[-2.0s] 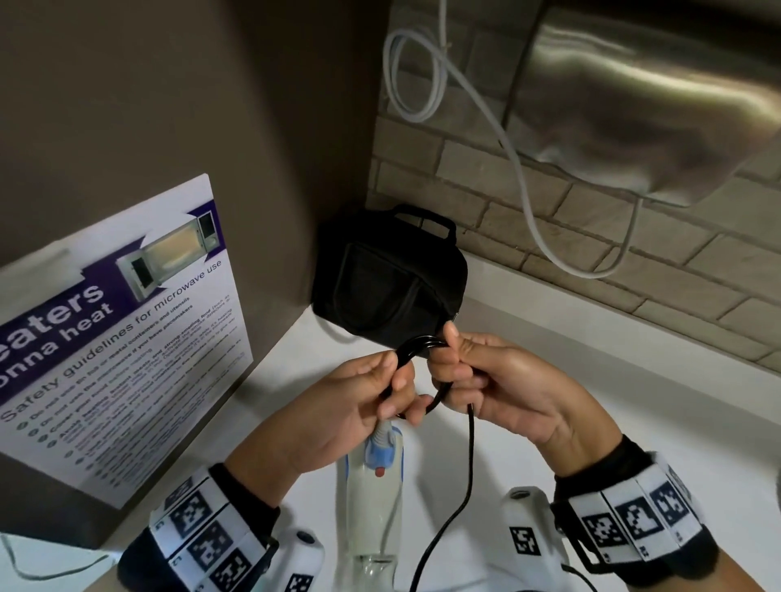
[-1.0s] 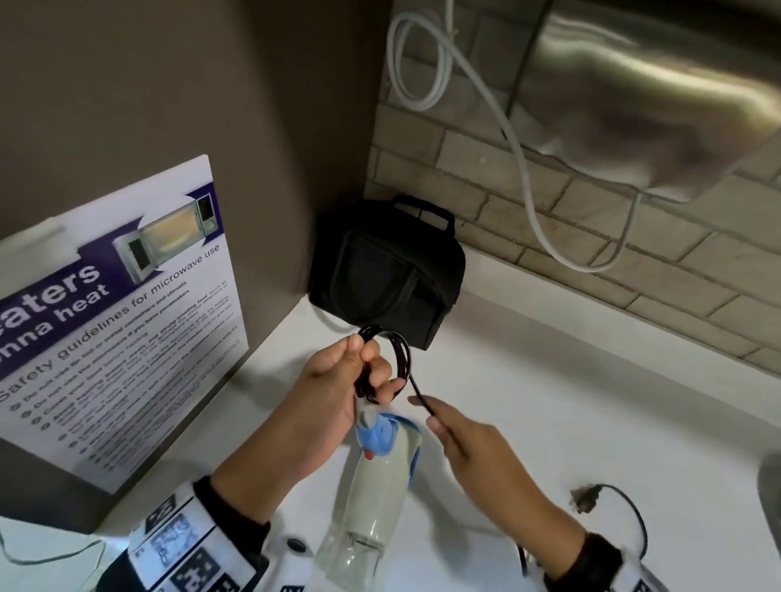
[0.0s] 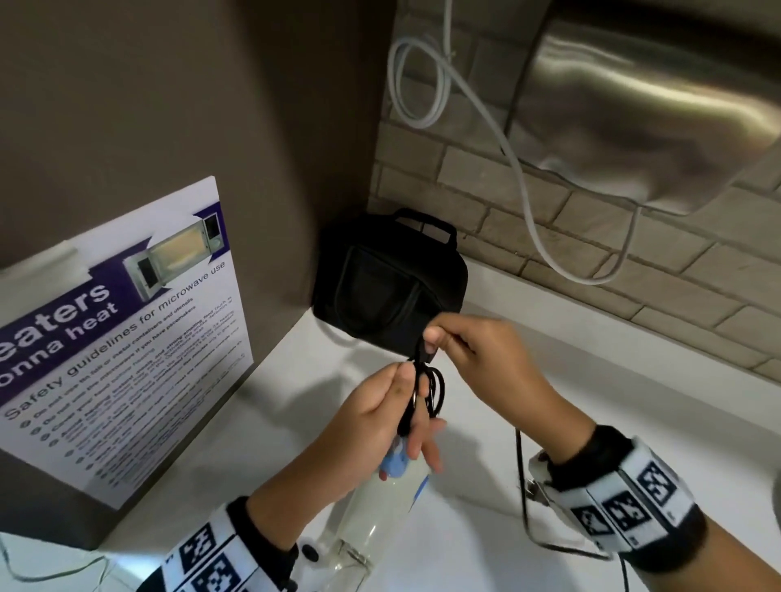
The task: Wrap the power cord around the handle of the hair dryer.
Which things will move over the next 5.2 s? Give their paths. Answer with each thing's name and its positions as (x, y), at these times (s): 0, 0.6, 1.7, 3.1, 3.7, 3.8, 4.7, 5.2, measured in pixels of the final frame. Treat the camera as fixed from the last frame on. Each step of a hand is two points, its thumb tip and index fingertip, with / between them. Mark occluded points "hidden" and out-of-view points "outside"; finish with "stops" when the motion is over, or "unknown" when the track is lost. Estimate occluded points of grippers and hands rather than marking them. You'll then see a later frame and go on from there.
black power cord: (426, 388) (430, 389) (383, 375) (418, 403) (371, 368) (377, 368) (421, 398) (405, 402)
left hand: (408, 362)/(423, 401) (413, 363)/(417, 402) (358, 331)/(383, 362) (395, 372)/(401, 399) (347, 336)/(371, 357) (353, 335)/(401, 357) (397, 357)/(426, 403) (381, 361)/(381, 393)
right hand: (425, 330)/(428, 352) (428, 341)/(435, 370) (471, 498)/(435, 474) (425, 347)/(424, 378) (461, 546)/(438, 488) (475, 572)/(453, 543) (425, 323)/(434, 335) (480, 387)/(462, 397)

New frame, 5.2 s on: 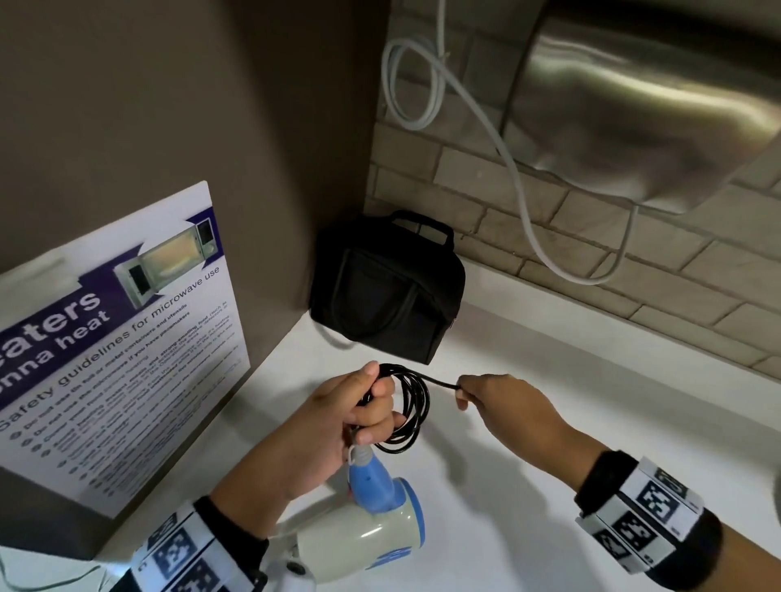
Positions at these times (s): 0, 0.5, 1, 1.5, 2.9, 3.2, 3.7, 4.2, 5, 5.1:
white and blue hair dryer: (366, 527) (370, 534) (368, 534) (369, 535) (381, 508) (399, 515) (394, 526) (371, 510) (392, 550) (393, 554)
black power cord: (403, 406) (415, 411) (409, 402) (409, 403) (383, 355) (405, 370) (420, 388) (381, 372) (404, 388) (406, 391)
left hand: (378, 366)/(378, 398) (390, 369)/(389, 405) (386, 363)/(385, 399) (383, 367)/(406, 398) (354, 321)/(370, 351) (386, 325)/(395, 366) (413, 342)/(407, 377) (362, 333)/(364, 360) (383, 352)/(404, 370) (386, 354)/(402, 374)
right hand: (479, 390)/(461, 400) (446, 345)/(436, 357) (426, 372)/(425, 365) (424, 386)/(416, 374) (493, 447)/(463, 405) (501, 470)/(470, 456) (436, 389)/(429, 394) (449, 400)/(426, 412) (444, 392)/(439, 376) (439, 398)/(433, 377)

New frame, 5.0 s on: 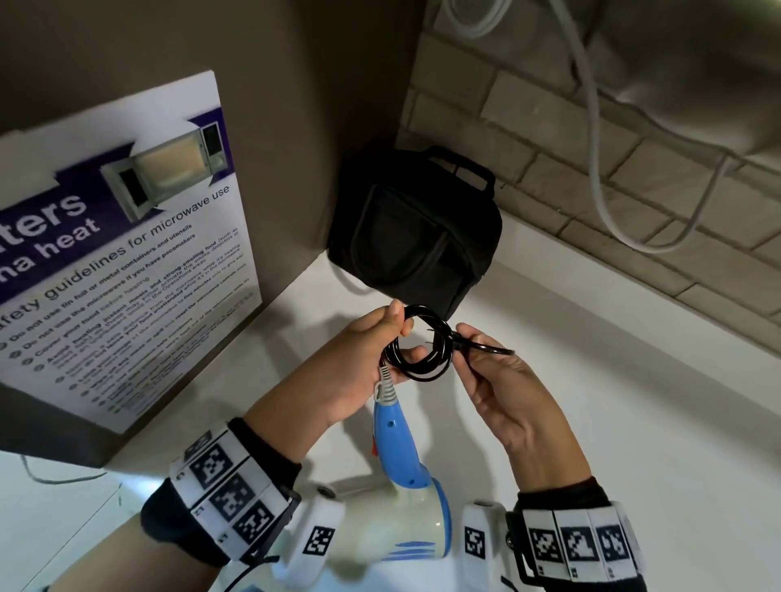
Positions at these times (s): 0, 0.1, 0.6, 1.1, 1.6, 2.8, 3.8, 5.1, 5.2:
white and blue hair dryer: (393, 503) (394, 509) (394, 504) (400, 512) (403, 508) (408, 506) (415, 528) (412, 534) (411, 534)
black power cord: (421, 343) (423, 347) (428, 347) (440, 344) (422, 349) (414, 345) (428, 357) (442, 352) (439, 353)
left hand: (404, 303)/(424, 324) (407, 305)/(423, 328) (419, 305)/(441, 326) (415, 303)/(440, 329) (403, 299)/(404, 329) (434, 300)/(427, 317) (422, 307)/(429, 344) (430, 320)/(445, 330) (447, 329)/(443, 336)
right hand: (464, 352)/(461, 335) (457, 358)/(455, 335) (421, 350)/(415, 337) (426, 341)/(412, 332) (513, 445)/(466, 423) (477, 412)/(472, 405) (456, 385)/(431, 364) (418, 372)/(433, 318) (416, 376)/(428, 315)

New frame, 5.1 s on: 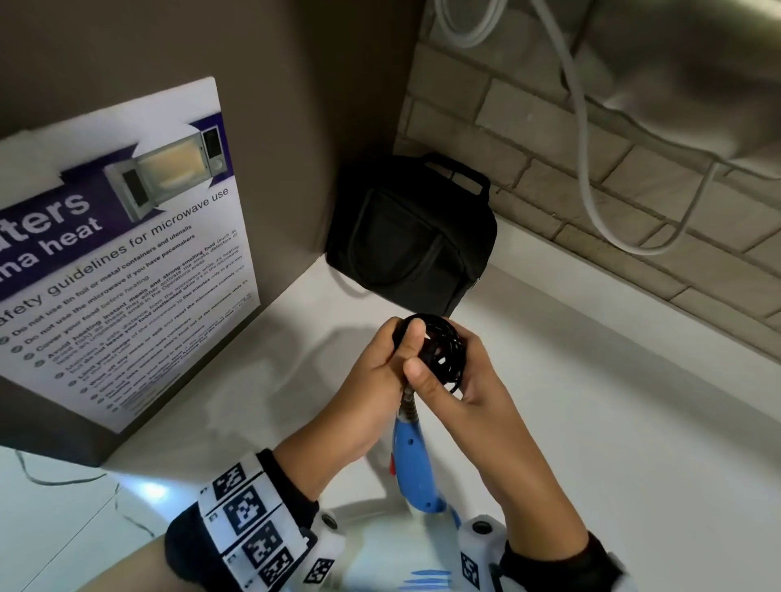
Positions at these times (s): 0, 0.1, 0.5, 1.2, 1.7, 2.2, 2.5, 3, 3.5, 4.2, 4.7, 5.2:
white and blue hair dryer: (405, 530) (405, 530) (399, 530) (385, 507) (403, 513) (395, 510) (397, 513) (391, 514) (396, 506) (400, 514) (397, 518) (394, 501)
black power cord: (436, 350) (432, 351) (411, 338) (380, 326) (413, 337) (397, 330) (399, 341) (400, 335) (413, 335) (432, 331) (410, 334) (404, 327)
left hand: (423, 319)/(439, 329) (440, 327)/(438, 336) (422, 319)/(424, 330) (402, 294)/(403, 298) (445, 316)/(434, 316) (420, 301)/(419, 304) (436, 314)/(417, 309) (398, 301)/(407, 299) (417, 297)/(428, 314) (426, 326)/(456, 342) (402, 300)/(414, 322) (388, 291)/(397, 320)
right hand: (411, 369)/(427, 318) (409, 372)/(422, 314) (390, 371)/(415, 351) (405, 469)/(404, 455) (404, 373)/(387, 383) (418, 414)/(392, 433) (427, 432)/(398, 445) (402, 416)/(378, 428) (428, 410)/(415, 390) (431, 346)/(421, 367) (425, 355)/(408, 379) (445, 392)/(419, 408)

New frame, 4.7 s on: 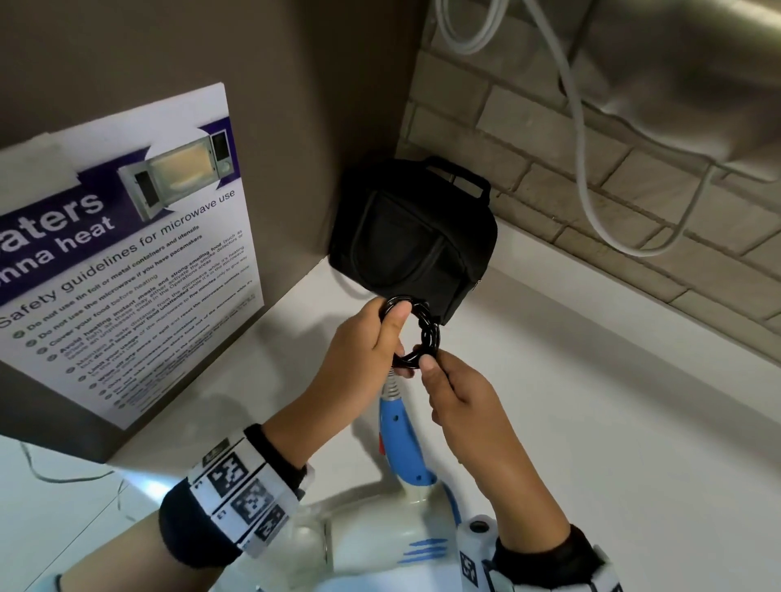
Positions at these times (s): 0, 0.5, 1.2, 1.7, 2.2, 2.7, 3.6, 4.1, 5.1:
white and blue hair dryer: (398, 513) (396, 496) (403, 531) (407, 535) (400, 526) (399, 526) (409, 546) stops
black power cord: (411, 332) (406, 326) (428, 355) (433, 358) (431, 361) (433, 353) (432, 374) (439, 379) (459, 373)
left hand: (403, 299)/(415, 321) (389, 290)/(399, 319) (417, 320)/(425, 337) (415, 313)/(422, 337) (393, 315)/(447, 325) (443, 335)/(442, 298) (440, 360)/(443, 337) (428, 331)/(429, 317) (437, 424)/(442, 359)
right hand: (426, 353)/(409, 376) (445, 390)/(420, 406) (439, 372)/(422, 349) (449, 381)/(423, 370) (435, 385)/(422, 369) (445, 345)/(420, 340) (413, 384)/(410, 347) (435, 382)/(431, 353) (458, 368)/(459, 350)

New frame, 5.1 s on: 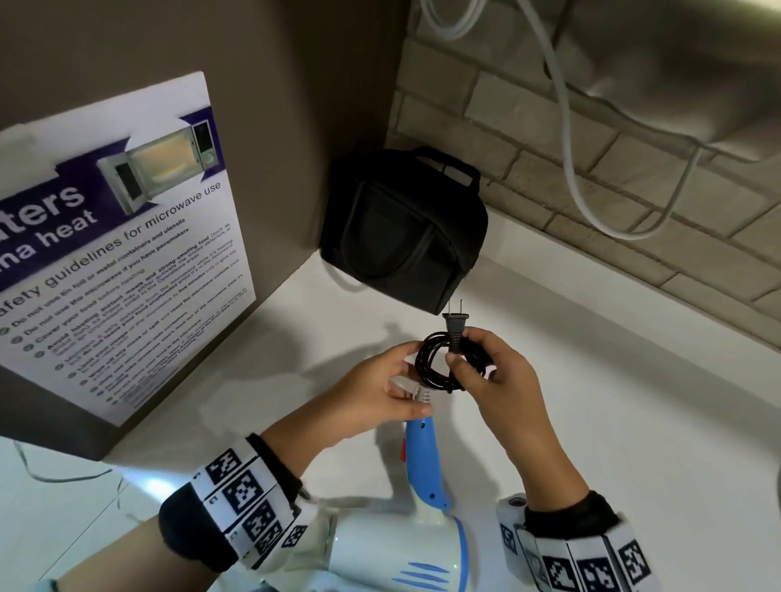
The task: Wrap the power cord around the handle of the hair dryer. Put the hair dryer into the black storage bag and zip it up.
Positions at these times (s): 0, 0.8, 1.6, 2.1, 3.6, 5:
white and blue hair dryer: (405, 532) (449, 511) stops
black power cord: (450, 360) (474, 385) (467, 385) stops
black storage bag: (404, 227) (404, 227) (404, 227) (401, 228) (336, 349) (341, 324)
left hand: (431, 411)/(435, 347) (466, 438)/(462, 444) (429, 407)/(427, 411) (361, 345)/(372, 343) (301, 295)/(296, 295) (306, 298)/(284, 311)
right hand: (450, 356)/(450, 337) (475, 388)/(485, 392) (487, 413)/(479, 414) (427, 265)/(450, 209) (434, 318)/(412, 305) (374, 244)/(388, 253)

